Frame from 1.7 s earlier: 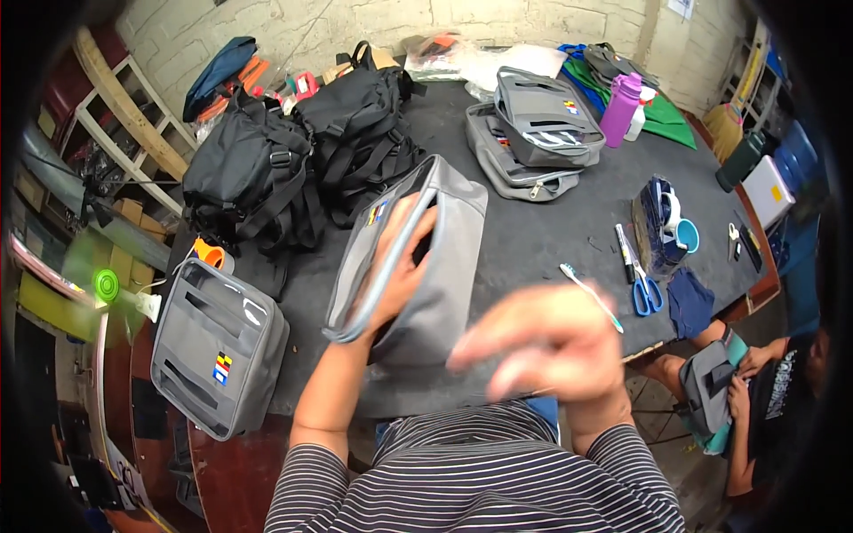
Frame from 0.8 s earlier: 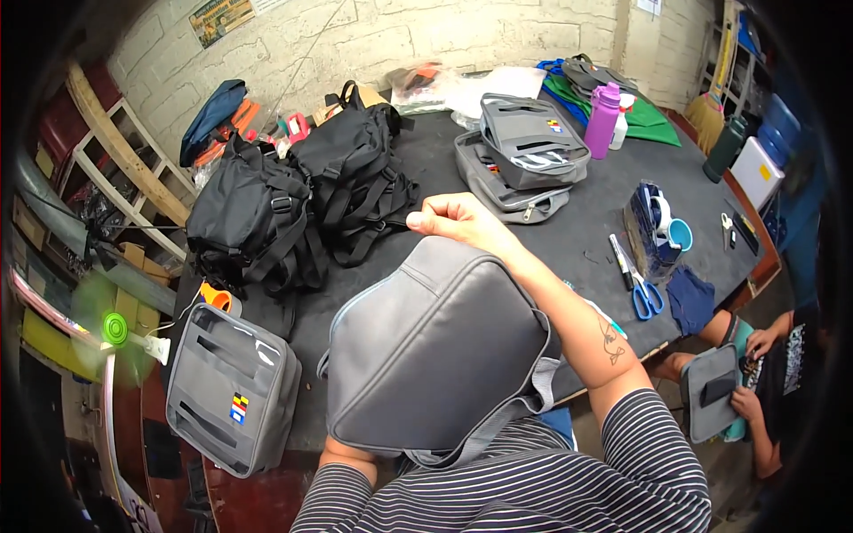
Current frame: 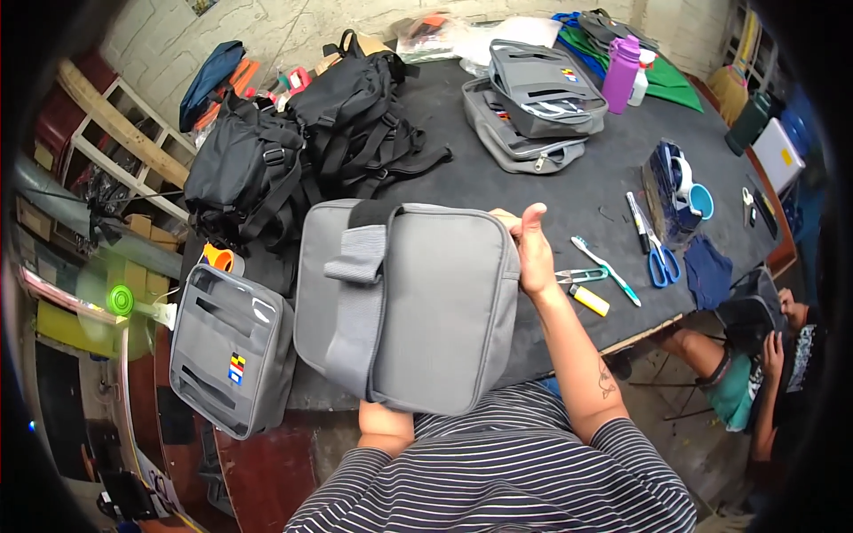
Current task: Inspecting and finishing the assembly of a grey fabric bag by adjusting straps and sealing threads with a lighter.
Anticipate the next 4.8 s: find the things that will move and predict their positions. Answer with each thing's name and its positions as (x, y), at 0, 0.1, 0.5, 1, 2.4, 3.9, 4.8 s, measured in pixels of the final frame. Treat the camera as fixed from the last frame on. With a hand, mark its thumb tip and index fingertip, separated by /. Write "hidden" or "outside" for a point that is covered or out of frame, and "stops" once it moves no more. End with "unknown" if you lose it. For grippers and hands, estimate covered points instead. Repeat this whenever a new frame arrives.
grey fabric bag with clear front panel and flag patch: (407, 304) (396, 298) (418, 270) (433, 272) (473, 252) (454, 256) (437, 219)
left hand: (418, 248)/(433, 229) (421, 249)/(437, 231) (427, 242)/(447, 227) (446, 220)/(467, 203) (379, 318)/(391, 273) (316, 258)/(346, 226) (362, 255)/(358, 219)
right hand: (539, 203)/(471, 228) (534, 204)/(467, 226) (512, 214)/(485, 202) (512, 213)/(510, 220) (576, 225)/(559, 216) (592, 198)/(550, 190) (543, 189)/(533, 189)

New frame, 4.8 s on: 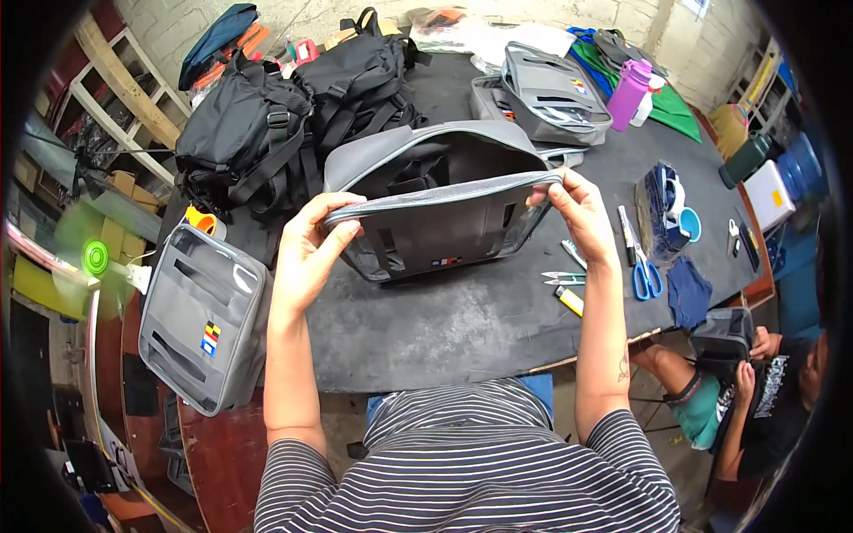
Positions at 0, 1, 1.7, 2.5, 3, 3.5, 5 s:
grey fabric bag with clear front panel and flag patch: (440, 203) (445, 220) (402, 209) (430, 288) (428, 311) (425, 289) (408, 296)
left hand: (360, 229)/(360, 192) (366, 219)/(362, 218) (398, 267)/(417, 245) (434, 230)/(436, 186) (432, 220)/(422, 178) (481, 185)/(490, 152) (409, 275)/(406, 257)
right hand: (546, 187)/(535, 187) (530, 179)/(518, 181) (385, 293)/(407, 267) (499, 281)/(455, 182) (473, 242)/(444, 163) (430, 246)/(409, 172) (491, 278)/(476, 260)

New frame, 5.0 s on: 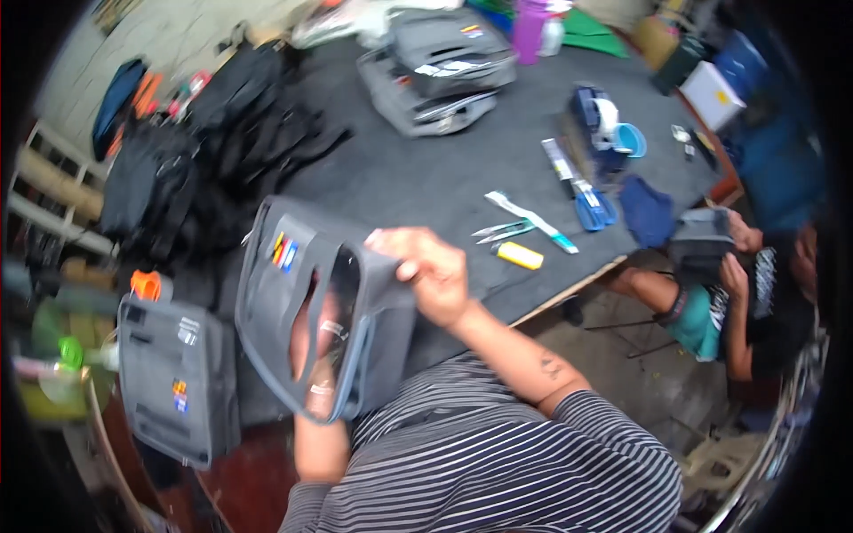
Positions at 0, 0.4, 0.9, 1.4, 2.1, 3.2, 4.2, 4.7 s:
grey fabric bag with clear front panel and flag patch: (327, 306) (234, 206) (361, 171) (342, 179) (299, 201) (288, 206) (356, 204) (357, 213)
left hand: (324, 284)/(322, 265) (254, 288)/(263, 272) (331, 184)/(352, 174) (311, 204)/(347, 147) (376, 205)/(380, 192) (294, 153)/(277, 169) (246, 237)/(249, 248) (255, 240)/(257, 251)
right hand: (398, 264)/(380, 249) (396, 303)/(384, 265) (411, 210)/(438, 142) (430, 201)/(434, 173) (397, 218)/(403, 223) (384, 216)/(392, 210) (465, 143)/(461, 114) (345, 222)/(332, 196)

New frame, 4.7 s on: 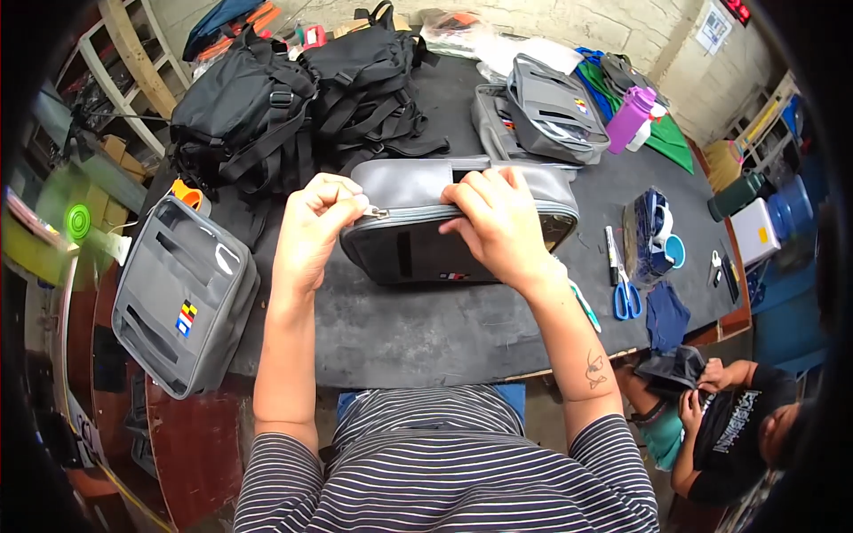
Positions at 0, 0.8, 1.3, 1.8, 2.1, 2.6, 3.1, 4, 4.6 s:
grey fabric bag with clear front panel and flag patch: (456, 224) (436, 180) (454, 184) (462, 188) (468, 188) (471, 186) (459, 183) (465, 189) (485, 187)
left hand: (364, 203)/(360, 214) (327, 164)/(327, 161) (348, 224)/(348, 225) (426, 200)/(442, 146) (432, 173)/(456, 142) (352, 152)/(357, 118) (392, 222)/(372, 182) (436, 179)/(453, 157) (438, 155)/(466, 119)
right hand: (447, 227)/(451, 200) (404, 164)/(411, 155) (434, 162)/(440, 142) (531, 188)/(544, 150) (515, 192)/(529, 166) (599, 202)/(605, 189) (518, 231)/(536, 215) (503, 191)/(517, 179) (569, 229)/(590, 210)

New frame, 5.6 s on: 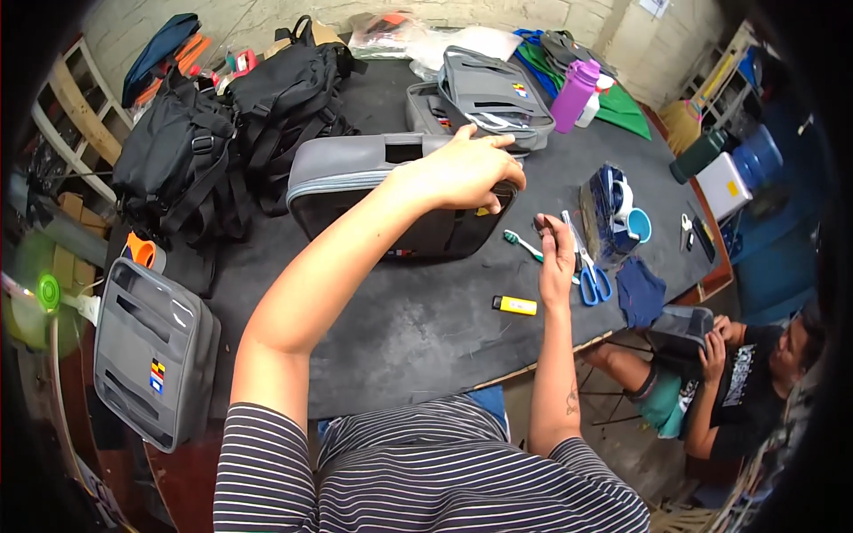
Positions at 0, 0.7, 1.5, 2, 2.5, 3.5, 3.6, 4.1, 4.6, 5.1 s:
small teal-handled thread snips: (544, 232) (536, 207) (535, 212) (532, 209) (548, 222) (544, 236) (529, 234) (529, 214) (524, 215) hidden
right hand: (544, 235)/(538, 222) (516, 199)/(534, 203) (518, 198)/(529, 204) (513, 197)/(529, 203) (592, 220)/(566, 225) (535, 213)/(539, 212) (515, 211)/(529, 203) (518, 202)/(521, 205) (515, 202)/(518, 206) (517, 197)/(509, 206)

